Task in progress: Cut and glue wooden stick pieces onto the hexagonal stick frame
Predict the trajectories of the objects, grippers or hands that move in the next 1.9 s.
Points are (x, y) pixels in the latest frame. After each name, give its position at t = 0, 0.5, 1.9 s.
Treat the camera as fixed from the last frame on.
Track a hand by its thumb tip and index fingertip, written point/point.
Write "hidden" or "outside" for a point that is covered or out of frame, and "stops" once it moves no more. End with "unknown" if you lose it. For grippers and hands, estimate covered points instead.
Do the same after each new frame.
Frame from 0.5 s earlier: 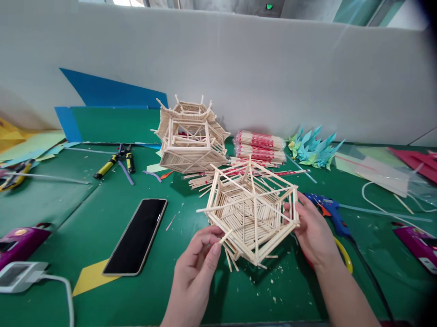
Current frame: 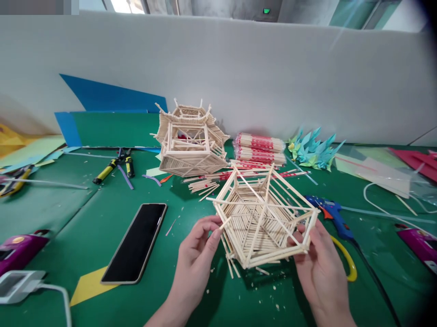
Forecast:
hexagonal wooden stick frame: (263, 218) (258, 212) (253, 212)
short wooden stick piece: (225, 224) (216, 199) (208, 231)
yellow-handled scissors: (344, 256) (344, 256) (326, 237)
left hand: (218, 229)/(222, 237) (215, 204)/(215, 206) (201, 242)/(206, 239)
right hand: (310, 227)/(310, 216) (296, 238)/(303, 228) (326, 241)/(326, 236)

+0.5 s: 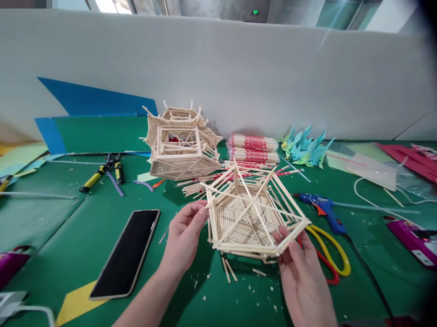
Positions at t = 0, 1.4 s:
short wooden stick piece: (209, 203) (201, 238)
yellow-handled scissors: (328, 247) (320, 235)
left hand: (208, 209)/(208, 211) (194, 249)/(199, 247)
right hand: (291, 239)/(298, 227) (321, 238)/(320, 233)

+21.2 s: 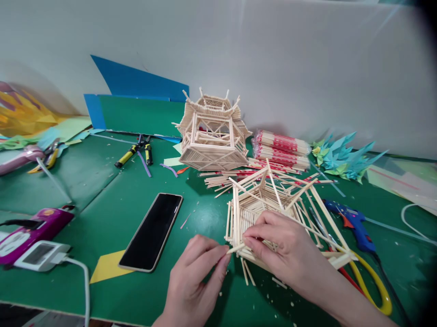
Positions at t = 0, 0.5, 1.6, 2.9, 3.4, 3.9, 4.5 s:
left hand: (225, 256)/(233, 256) (225, 256)/(231, 253) (227, 254)/(235, 255) (230, 254)/(238, 251) (230, 252)/(241, 253) stops

